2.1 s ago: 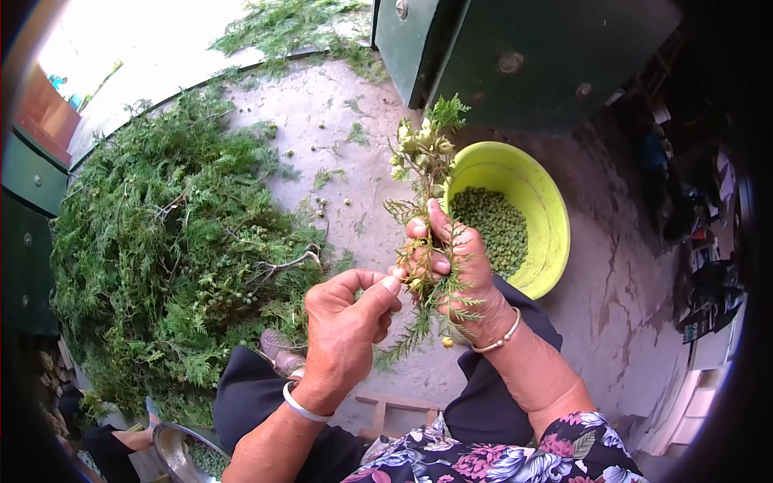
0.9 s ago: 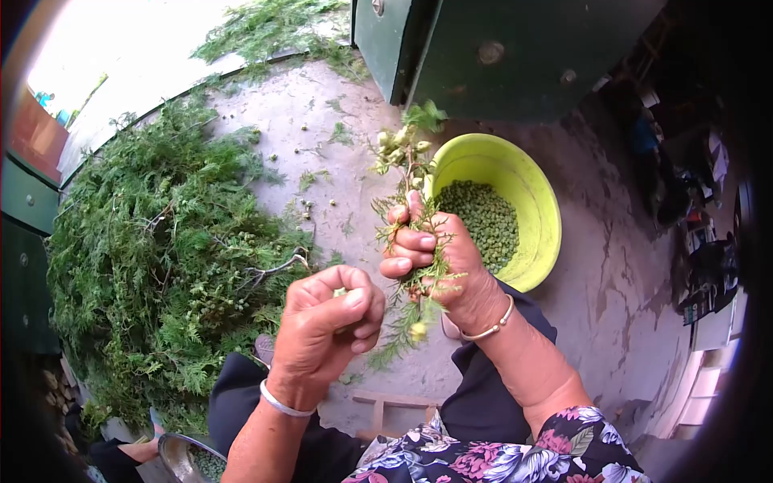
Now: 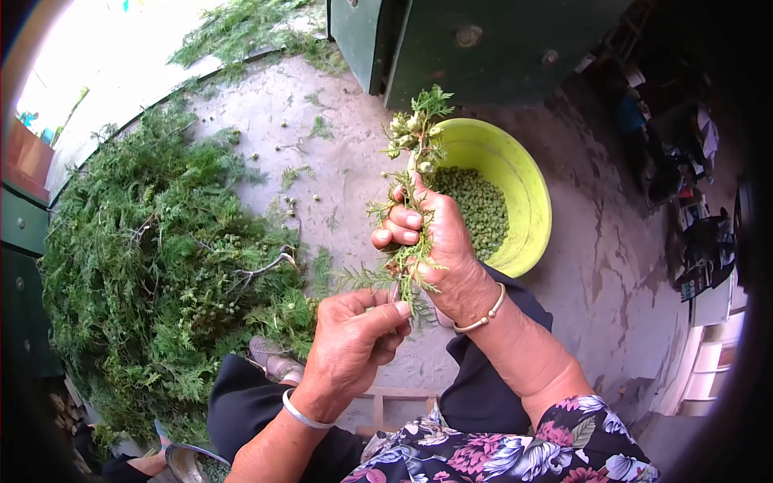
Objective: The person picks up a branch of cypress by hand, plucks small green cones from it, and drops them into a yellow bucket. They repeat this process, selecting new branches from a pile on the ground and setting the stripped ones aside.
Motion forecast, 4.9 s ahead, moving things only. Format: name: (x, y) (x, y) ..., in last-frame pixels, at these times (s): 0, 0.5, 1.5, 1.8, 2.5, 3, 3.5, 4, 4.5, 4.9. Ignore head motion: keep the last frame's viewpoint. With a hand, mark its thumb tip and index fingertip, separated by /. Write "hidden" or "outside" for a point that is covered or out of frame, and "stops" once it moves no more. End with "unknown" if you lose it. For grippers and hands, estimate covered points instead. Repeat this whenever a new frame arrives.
cypress branch with cone cluster: (413, 187) (391, 146) (318, 238) (323, 240) (327, 243) (350, 209) (275, 220) (273, 241) (311, 240) (317, 234)
left hand: (408, 307)/(400, 317) (439, 406)/(444, 399) (316, 265)/(294, 225) (325, 267)/(312, 241) (210, 195)/(233, 189) (409, 52)/(418, 79) (277, 217)/(286, 220) (283, 255)/(311, 238) (332, 263)/(340, 262) (331, 264)/(313, 289)
right hand: (420, 167)/(403, 195) (390, 170)/(385, 204) (344, 272)/(364, 277) (350, 270)/(365, 270) (359, 267)/(375, 273) (350, 253)/(367, 260) (298, 295)/(308, 261) (349, 206)/(351, 197) (334, 296)/(324, 264) (402, 195)/(403, 233)

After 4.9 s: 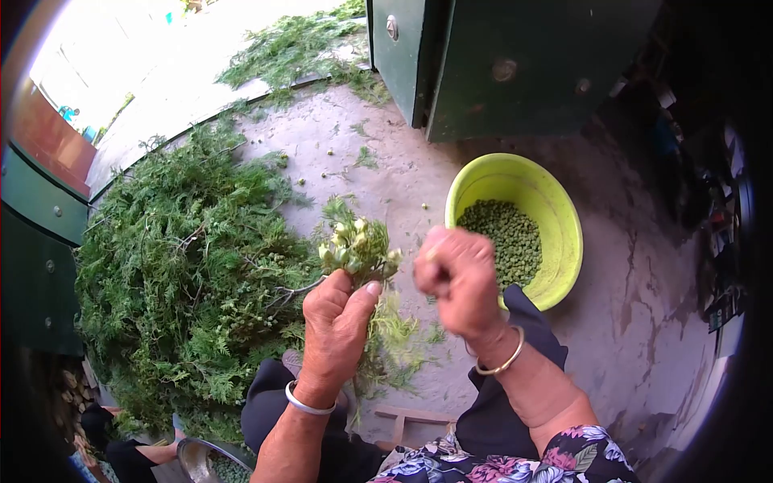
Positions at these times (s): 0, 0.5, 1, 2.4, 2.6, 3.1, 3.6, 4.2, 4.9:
cypress branch with cone cluster: (360, 263) (352, 266) (349, 273) (368, 291) (365, 292) (370, 290) (371, 303) (363, 295) (370, 298)
left hand: (370, 290)/(353, 310) (365, 291)/(375, 280) (364, 294)/(376, 291) (387, 318)/(389, 294) (373, 316)/(378, 297) (385, 317)/(389, 315) (378, 330)/(385, 305) (380, 319)/(381, 312) (393, 320)/(396, 324)
right hand: (433, 236)/(432, 268) (382, 271)/(388, 251) (389, 273)/(382, 260) (382, 276)/(379, 287) (366, 313)/(376, 279) (371, 302)/(378, 284) (396, 285)/(380, 284) (563, 192)/(590, 182) (393, 304)/(397, 275)

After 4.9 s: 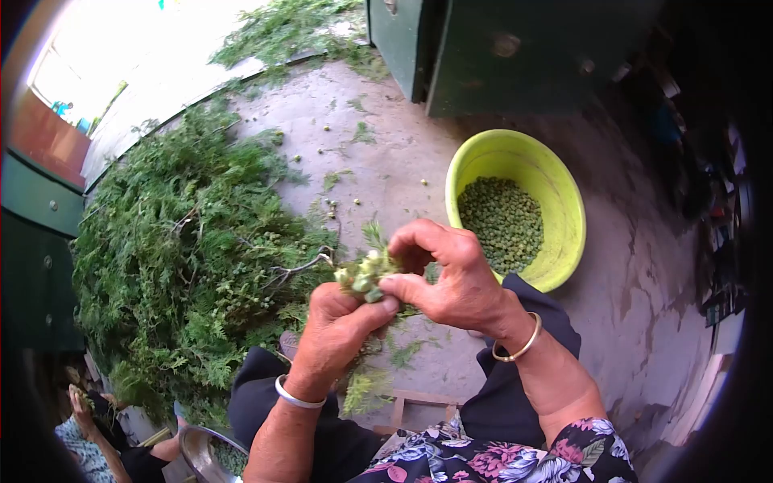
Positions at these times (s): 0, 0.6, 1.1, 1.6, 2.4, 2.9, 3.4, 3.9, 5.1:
cypress branch with cone cluster: (367, 278) (378, 285) (385, 291) (335, 278) (327, 264) (350, 277) (371, 270) (365, 275) (361, 265)
handful of green cones: hidden hidden hidden (421, 237) (421, 248) (421, 255) (423, 266) (439, 223) (416, 253)
left hand: (393, 302)/(396, 307) (397, 307)/(405, 301) (395, 314)/(392, 317) (360, 289)/(366, 283) (342, 270)/(346, 265) (377, 294)/(378, 287) (382, 297)/(388, 288) (369, 294)/(380, 296) (364, 287)/(374, 266)
right hand: (393, 284)/(397, 253) (392, 218)/(381, 243) (382, 215)/(381, 237) (408, 207)/(402, 220) (378, 268)/(372, 260) (381, 270)/(381, 255) (393, 271)/(395, 256) (433, 209)/(425, 209) (417, 216)/(400, 232)

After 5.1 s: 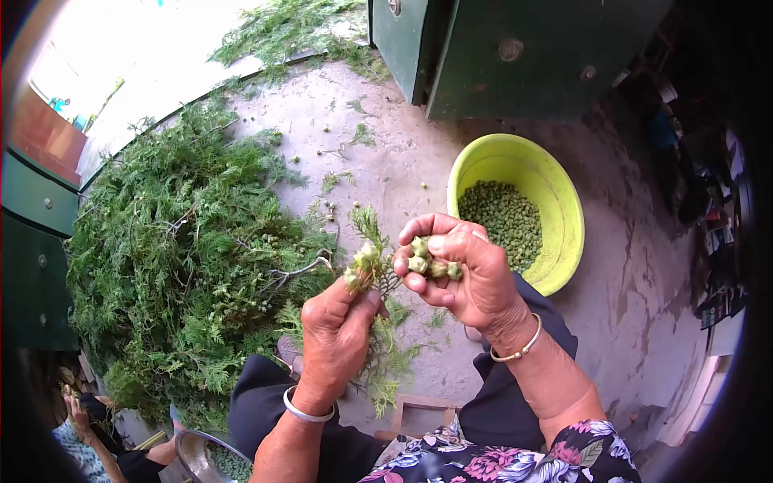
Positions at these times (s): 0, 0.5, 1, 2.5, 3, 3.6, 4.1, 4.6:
cypress branch with cone cluster: (371, 273) (386, 304) (385, 299) (338, 313) (331, 265) (634, 250) (401, 314) (260, 161)
handful of green cones: (431, 262) (422, 283) (463, 237) hidden hidden hidden hidden hidden
left hand: (373, 295)/(384, 274) (379, 311)/(392, 284) (381, 306)/(392, 294) (276, 242)/(301, 253) (274, 249)/(289, 247) (307, 270)/(314, 267) (410, 342)/(415, 344) (248, 193)/(256, 195)
right hand: (433, 225)/(415, 240) (392, 292)/(389, 274) (463, 207)/(449, 210) (412, 333)/(410, 308) (375, 319)/(386, 317) (648, 298)/(642, 301) (414, 385)/(429, 382) (422, 312)/(443, 302)

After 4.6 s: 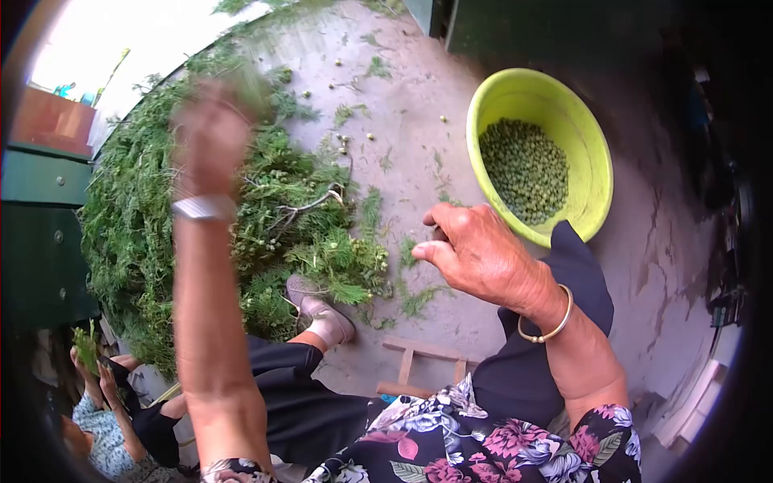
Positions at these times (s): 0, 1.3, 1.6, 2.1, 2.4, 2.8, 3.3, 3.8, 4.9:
small cypress sprig: hidden (373, 161) (376, 190) (377, 233) (410, 221) (501, 145) (530, 151) (459, 167) (432, 171)
leafy cypress branch with cones: (342, 266) (342, 266) (342, 266) (342, 266) (342, 266) (342, 266) (342, 266) (342, 268) (381, 263)
left hand: (232, 115)/(243, 119) (366, 205)/(389, 209) (408, 246)/(426, 253) (358, 229)/(360, 236) (260, 198)/(267, 199) (388, 260)/(392, 269) (414, 207)/(408, 206) (369, 301)/(365, 294) (337, 241)/(342, 243)
right hand: (428, 246)/(453, 236) (393, 197)/(403, 208) (387, 201)/(378, 213) (392, 237)/(410, 241) (424, 211)/(433, 218) (511, 149)/(516, 166) (540, 147)/(528, 153) (471, 165)/(465, 167) (439, 171)/(440, 188)

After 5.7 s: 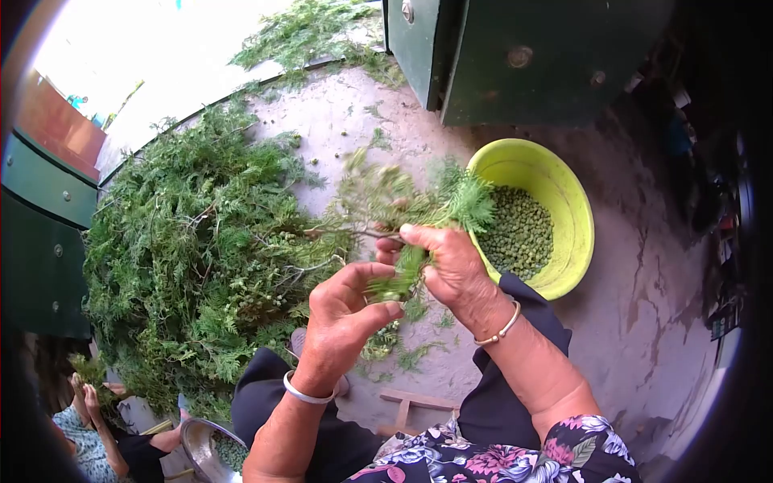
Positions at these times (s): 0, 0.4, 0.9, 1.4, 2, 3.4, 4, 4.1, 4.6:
leafy cypress branch with cones: (405, 217) (393, 226) (400, 234) (405, 227) (383, 273) (372, 297) (365, 314) (369, 314) (380, 327)
left hand: (392, 305)/(390, 276) (398, 304)/(399, 318) (414, 318)/(400, 320) (412, 356)/(409, 342) (322, 271)/(343, 271) (333, 285)/(341, 282) (274, 263)/(283, 275) (253, 260)/(269, 263) (335, 302)/(359, 317)
right hand: (404, 226)/(397, 228) (398, 222)/(397, 240) (385, 226)/(397, 238) (398, 226)/(403, 234) (397, 296)/(375, 278) (377, 299)/(365, 296) (376, 313)/(372, 308) (375, 321)/(372, 315) (386, 341)/(385, 333)

